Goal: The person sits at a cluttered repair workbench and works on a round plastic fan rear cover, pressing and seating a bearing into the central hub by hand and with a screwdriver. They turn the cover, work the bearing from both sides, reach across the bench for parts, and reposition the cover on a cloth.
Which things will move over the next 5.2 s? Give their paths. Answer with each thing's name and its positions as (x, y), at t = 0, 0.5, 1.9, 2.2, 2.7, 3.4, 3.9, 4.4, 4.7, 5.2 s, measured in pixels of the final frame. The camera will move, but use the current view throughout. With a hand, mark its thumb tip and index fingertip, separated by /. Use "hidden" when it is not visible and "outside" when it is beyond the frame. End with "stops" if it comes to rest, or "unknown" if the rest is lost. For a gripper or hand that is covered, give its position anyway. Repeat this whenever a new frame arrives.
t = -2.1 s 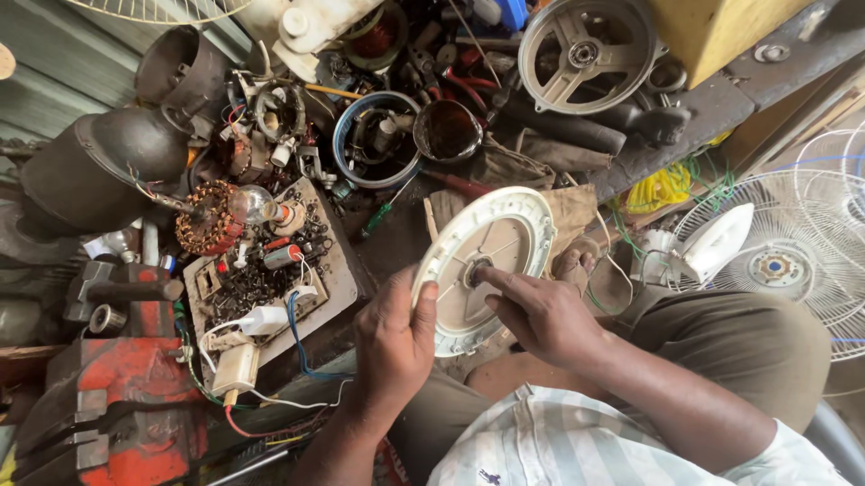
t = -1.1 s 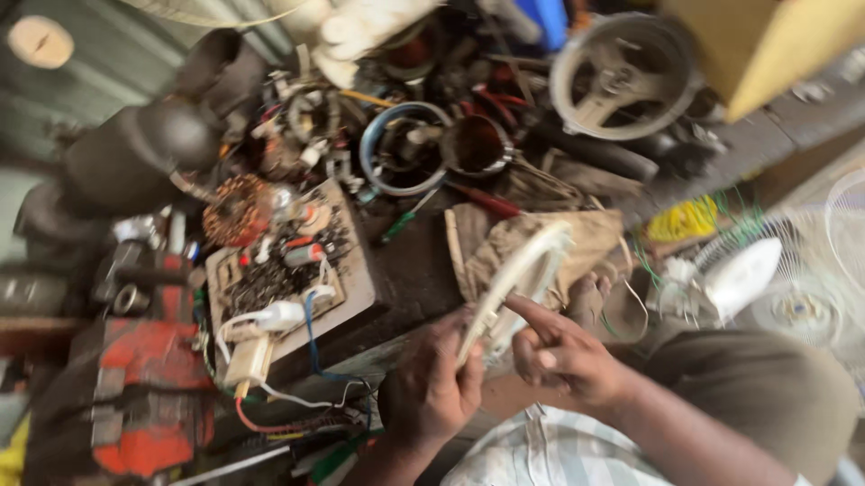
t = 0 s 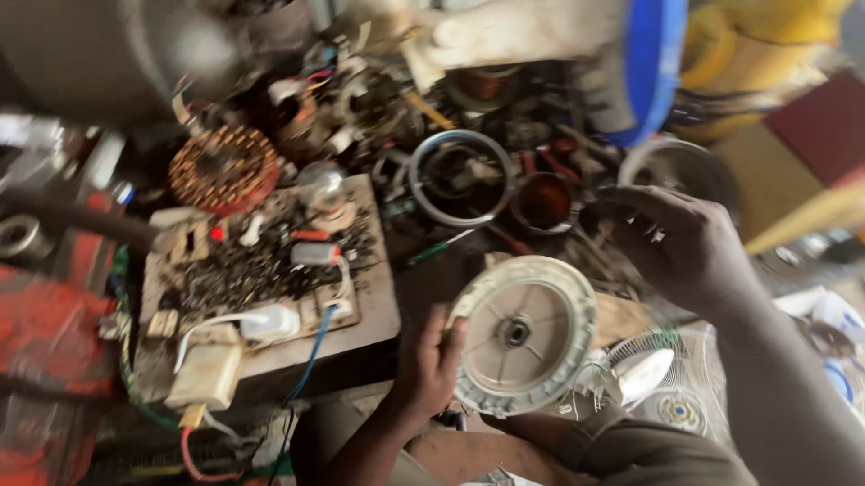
round white fan cover: (519, 333) (527, 339) (507, 327) (499, 321) (492, 342) (492, 340) (491, 339) stops
green-handled screwdriver: (441, 247) hidden (564, 388) (549, 383) (539, 388) (532, 381) (526, 379) (529, 365) (528, 357) (528, 343)
left hand: (462, 321)/(463, 320) (476, 320)/(464, 334) (438, 329)/(436, 328) (434, 340)/(429, 334) (470, 421)/(437, 389) (474, 422)/(455, 378) (473, 417)/(460, 377) (466, 412)/(455, 370) (461, 413)/(453, 377) (451, 396)/(447, 355)
right hand: (619, 231)/(604, 199) (427, 262)/(401, 259) (569, 417)/(572, 385) (558, 415)/(556, 379) (543, 426)/(542, 386) (535, 414)/(534, 378) (529, 424)/(528, 376) (538, 406)/(530, 362) (544, 403)/(533, 355) (553, 379)/(535, 347)

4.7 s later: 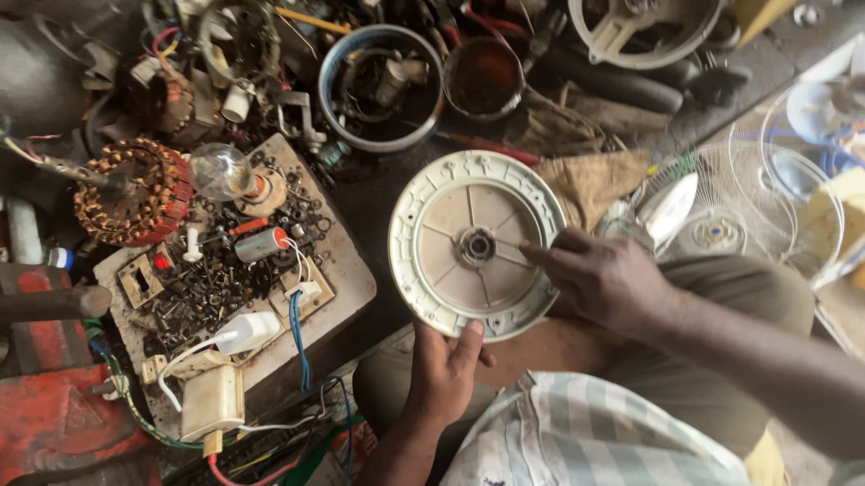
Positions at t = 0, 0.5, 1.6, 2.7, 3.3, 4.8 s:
round white fan cover: (477, 246) (475, 240) (493, 239) (514, 225) (518, 224) (521, 225)
green-handled screwdriver: (522, 248) (520, 232) (547, 228) (562, 227) (555, 208) (533, 188)
left hand: (475, 325)/(458, 294) (457, 315)/(443, 277) (446, 311)/(439, 265) (466, 243)/(423, 199) (466, 238)/(424, 201) (470, 236)/(426, 205)
right hand: (551, 286)/(523, 245) (556, 258)/(527, 235) (582, 254)/(543, 227) (593, 249)/(559, 226) (588, 226)/(548, 215) (562, 175)/(533, 186)

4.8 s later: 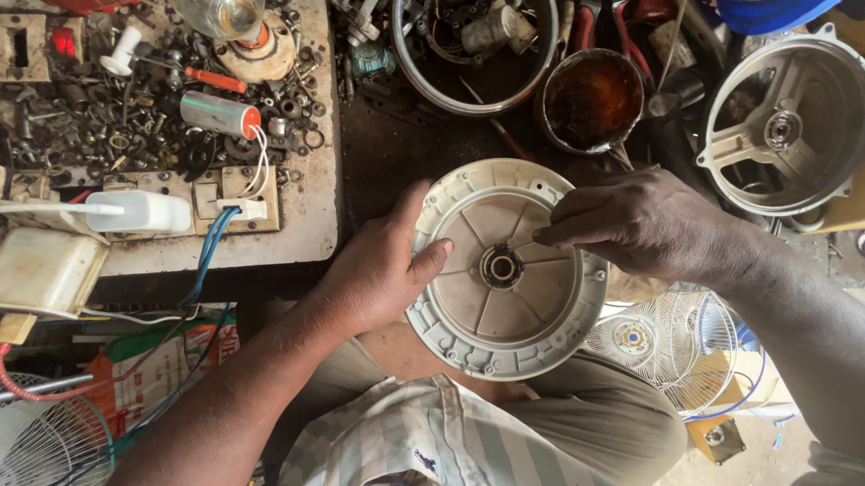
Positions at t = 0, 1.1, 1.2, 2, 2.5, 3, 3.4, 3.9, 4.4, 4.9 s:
green-handled screwdriver: (538, 240) (539, 254) (542, 257) (535, 315) (520, 310) (514, 303) (522, 317) (523, 278) (530, 276) (521, 274)
left hand: (448, 246)/(424, 183) (454, 241)/(433, 179) (455, 239)/(434, 177) (451, 255)/(430, 189) (444, 301)/(416, 237) (453, 327)/(429, 269) (452, 321)/(432, 276) (444, 319)/(432, 292) (436, 312)/(426, 280) (433, 309)/(424, 275)
right hand: (572, 248)/(540, 239) (583, 275)/(542, 256) (572, 277)/(544, 261) (545, 356)/(540, 320) (516, 346)/(522, 312) (498, 346)/(516, 305) (517, 330)/(526, 298) (541, 326)/(528, 283) (540, 315)/(525, 278) (528, 321)/(521, 269)

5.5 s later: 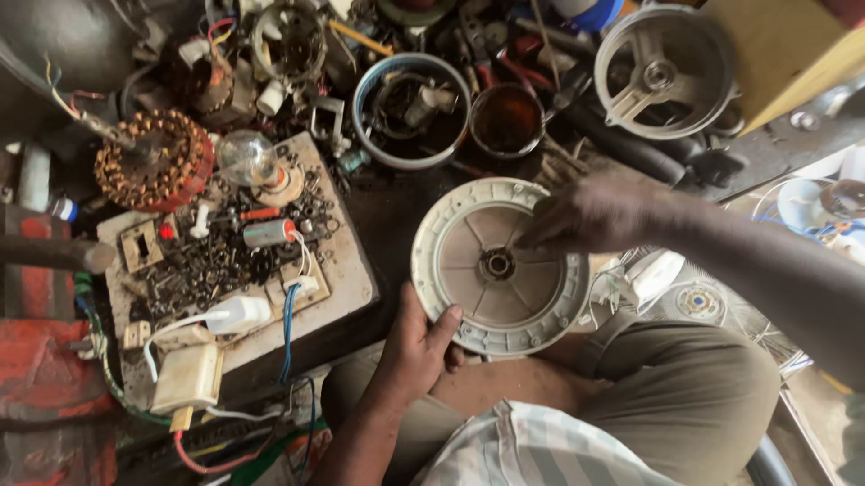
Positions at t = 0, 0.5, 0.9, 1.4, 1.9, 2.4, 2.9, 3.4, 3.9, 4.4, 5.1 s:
green-handled screwdriver: (524, 246) (555, 283) (556, 263) (548, 258) (553, 271) (552, 267) (548, 263) (548, 267) (542, 275) stops
left hand: (458, 309)/(447, 294) (465, 321)/(453, 303) (461, 303)/(429, 256) (458, 293)/(436, 244) (455, 290)/(429, 240) stops
right hand: (542, 259)/(520, 251) (590, 309)/(560, 286) (600, 270)/(558, 262) (562, 254)/(547, 260) (602, 284)/(560, 272) (594, 277)/(553, 270) (583, 269)/(554, 263) (597, 269)/(556, 266) (580, 280)/(537, 280) (574, 293)/(542, 276) (588, 305)/(539, 278)

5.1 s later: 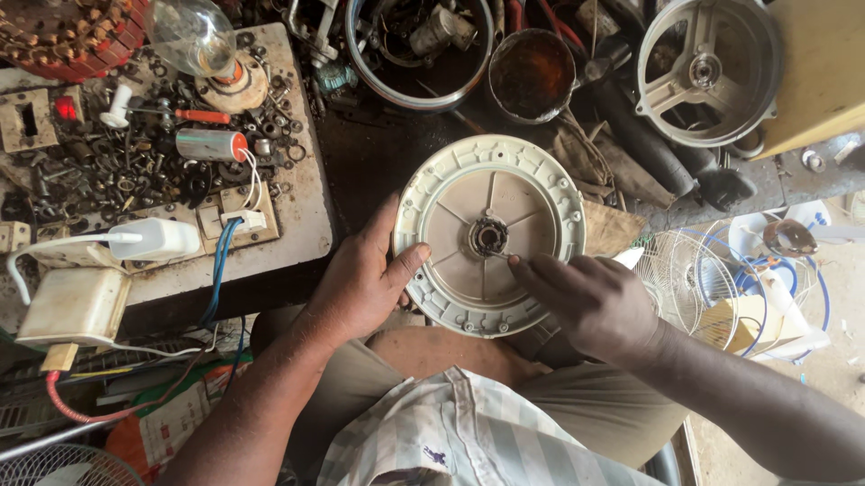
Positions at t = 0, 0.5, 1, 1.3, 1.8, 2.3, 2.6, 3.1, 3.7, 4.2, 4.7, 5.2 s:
green-handled screwdriver: (512, 259) (528, 245) (524, 280) (519, 275) (516, 269) (503, 270) (500, 270) (505, 260) (501, 265) (499, 266) (504, 265) (492, 253)
left hand: (427, 250)/(407, 193) (428, 249)/(414, 190) (430, 253)/(416, 206) (432, 255)/(414, 205) (432, 252)/(414, 200) (431, 259)/(413, 203) (432, 260)/(416, 217) (434, 261)/(420, 220) (432, 267)/(419, 232) (439, 281)/(426, 257) (445, 289)/(429, 274) (460, 305)/(438, 290)
right hand: (555, 297)/(515, 261) (542, 263)/(523, 245) (537, 316)/(523, 281) (538, 320)/(522, 283) (535, 318)/(514, 271) (514, 327)/(503, 274) (513, 312)/(500, 269) (533, 297)/(499, 256) (511, 293)/(505, 267) (514, 295)/(500, 262) (520, 291)/(504, 265) (518, 279)/(493, 261)

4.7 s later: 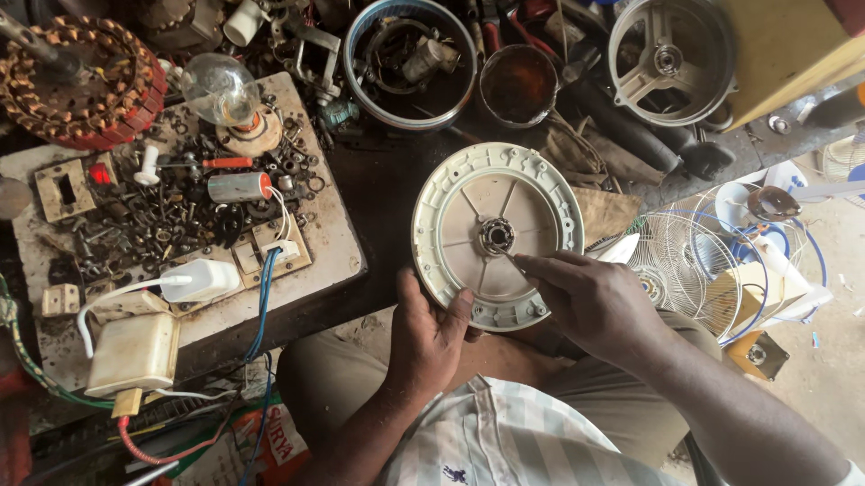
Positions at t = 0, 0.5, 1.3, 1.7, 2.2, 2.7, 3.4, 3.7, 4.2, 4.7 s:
round white fan cover: (497, 236) (496, 238) (496, 235) (495, 235) (512, 245) (505, 245) (508, 253) (511, 253) (502, 248) (502, 254)
green-handled screwdriver: (518, 261) (505, 251) (508, 258) (499, 262) (494, 239) (551, 276) (540, 269) (540, 268) (531, 257) (532, 254)
left hand: (466, 292)/(448, 281) (482, 306)/(458, 296) (490, 310)/(461, 293) (486, 315)/(456, 290) (494, 320)/(464, 291) (509, 330)/(495, 302) (528, 320)/(546, 329) (541, 323)/(559, 325) (526, 318)/(551, 328) (520, 324)/(538, 338)
right hand: (537, 282)/(518, 260) (534, 270)/(506, 259) (516, 290)/(506, 254) (498, 312)/(502, 260) (516, 292)/(499, 240) (562, 313)/(553, 275) (555, 308)/(540, 268) (546, 325)/(541, 270) (549, 320)/(534, 254) (566, 283)/(530, 252)

